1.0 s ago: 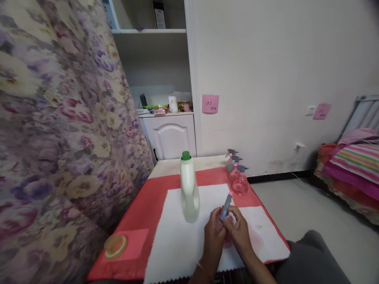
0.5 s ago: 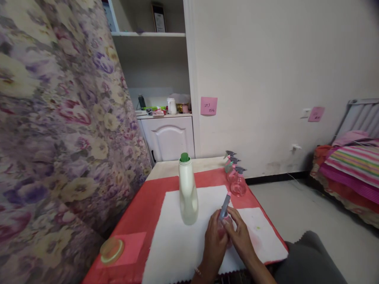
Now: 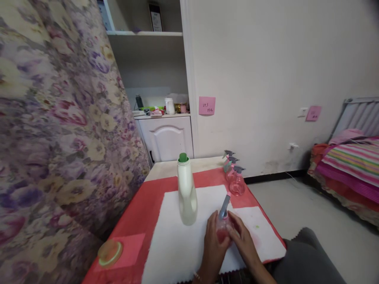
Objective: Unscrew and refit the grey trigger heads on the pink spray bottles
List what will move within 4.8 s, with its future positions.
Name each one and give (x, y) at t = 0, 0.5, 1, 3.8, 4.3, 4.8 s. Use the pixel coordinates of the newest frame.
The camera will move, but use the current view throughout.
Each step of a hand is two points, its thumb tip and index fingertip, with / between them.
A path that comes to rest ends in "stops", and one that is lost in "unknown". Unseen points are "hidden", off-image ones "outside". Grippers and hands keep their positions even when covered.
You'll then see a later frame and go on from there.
pink spray bottle with grey trigger head: (223, 226) (220, 231) (217, 240) (152, 177) stops
left hand: (226, 236)/(217, 212) (221, 247)/(213, 220) (219, 260)/(213, 225) (167, 208)/(164, 200) (173, 217)/(173, 208) unknown
right hand: (228, 226)/(227, 212) (231, 228)/(226, 217) (224, 219)/(217, 214) unknown

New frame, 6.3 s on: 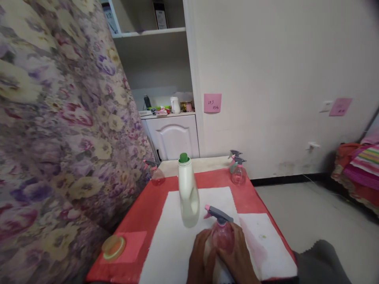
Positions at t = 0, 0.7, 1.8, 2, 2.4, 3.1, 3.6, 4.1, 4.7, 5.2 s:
pink spray bottle: (223, 237) (221, 235) (224, 236) (224, 238) (222, 239) (224, 241) (226, 243) (227, 244) (226, 246) (222, 244)
grey trigger head with pink nozzle: (219, 215) (217, 212) (218, 213) (217, 213) (217, 214) (216, 215) (219, 215) (220, 215) (220, 213) (208, 203)
left hand: (212, 250)/(210, 234) (219, 231)/(217, 216) (222, 226)/(221, 216) (223, 225)/(220, 218) (222, 227)/(220, 216) (225, 227)/(221, 218) (225, 228)/(221, 220) (226, 227)/(223, 222) (224, 227)/(218, 219) (215, 215)/(213, 207)
right hand: (219, 244)/(229, 224) (221, 249)/(227, 219) (222, 247)/(223, 219) (221, 245)/(224, 222) (218, 252)/(219, 219) (219, 254)/(223, 223) (222, 256)/(224, 225) stops

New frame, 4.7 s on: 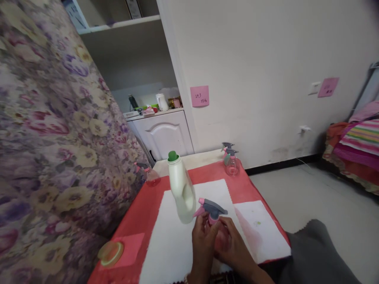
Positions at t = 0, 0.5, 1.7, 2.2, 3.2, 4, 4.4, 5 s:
pink spray bottle: (220, 239) (216, 238) (217, 240) (218, 242) (220, 243) (202, 187) (195, 165) (186, 154)
grey trigger head with pink nozzle: (211, 208) (195, 201) (187, 201) (163, 203) (167, 220) stops
left hand: (216, 221)/(210, 214) (203, 212)/(202, 204) (197, 208)/(193, 196) (162, 212)/(165, 207) (158, 230)/(164, 220) (156, 230)/(162, 218) stops
right hand: (215, 250)/(218, 219) (216, 248)/(217, 221) (215, 245)/(218, 222) (217, 247)/(219, 223) (219, 257)/(222, 224) unknown

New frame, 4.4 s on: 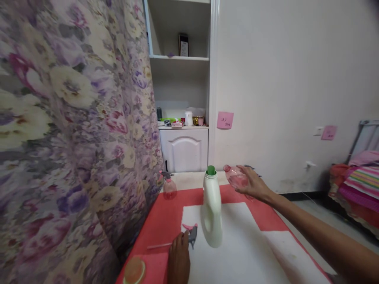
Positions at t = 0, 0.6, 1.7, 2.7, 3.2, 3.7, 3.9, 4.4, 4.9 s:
pink spray bottle: (237, 178) (228, 167) (225, 164) stops
right hand: (238, 188)/(237, 167) (234, 175)/(226, 158) (235, 169)/(223, 155) (235, 169)/(223, 155) (235, 169)/(223, 155) (234, 167)/(223, 154) stops

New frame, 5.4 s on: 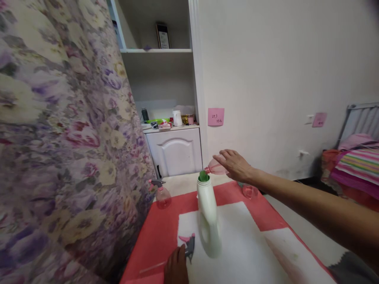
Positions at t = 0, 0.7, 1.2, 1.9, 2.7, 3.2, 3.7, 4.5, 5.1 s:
pink spray bottle: (217, 166) (216, 165) (217, 165) (217, 164) (217, 164) (216, 164) (214, 164) (208, 164) (207, 172)
right hand: (229, 169)/(215, 157) (228, 167)/(213, 157) (229, 166)/(213, 157) (230, 166)/(214, 156) (229, 164)/(213, 156) (228, 162)/(211, 157) (223, 161)/(210, 157) (215, 163)/(203, 161) (214, 172)/(204, 169)

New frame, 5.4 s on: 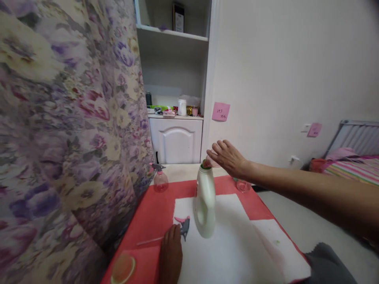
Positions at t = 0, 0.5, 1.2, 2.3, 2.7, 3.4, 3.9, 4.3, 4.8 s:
pink spray bottle: (213, 159) (242, 196) (246, 249) (247, 246) (249, 247) (251, 248) (251, 247) (252, 248) (251, 251)
grey trigger head with pink nozzle: (185, 226) (185, 227) (192, 224) (245, 201) (246, 214) (250, 219) (247, 220) (249, 220) (245, 218)
left hand: (172, 240)/(178, 228) (174, 239)/(180, 226) (185, 238)/(186, 225) (256, 213)/(248, 205) (256, 226)/(249, 218) (254, 232)/(251, 221) (254, 232)/(251, 224) (255, 233)/(253, 224) (255, 229)/(251, 222)
right hand: (222, 162)/(209, 154) (239, 206)/(239, 185) (247, 262)/(247, 231) (247, 262)/(248, 227) (246, 261)/(248, 226) (247, 259)/(249, 226) (247, 261)/(248, 226) (247, 259)/(247, 226) (251, 263)/(247, 228)

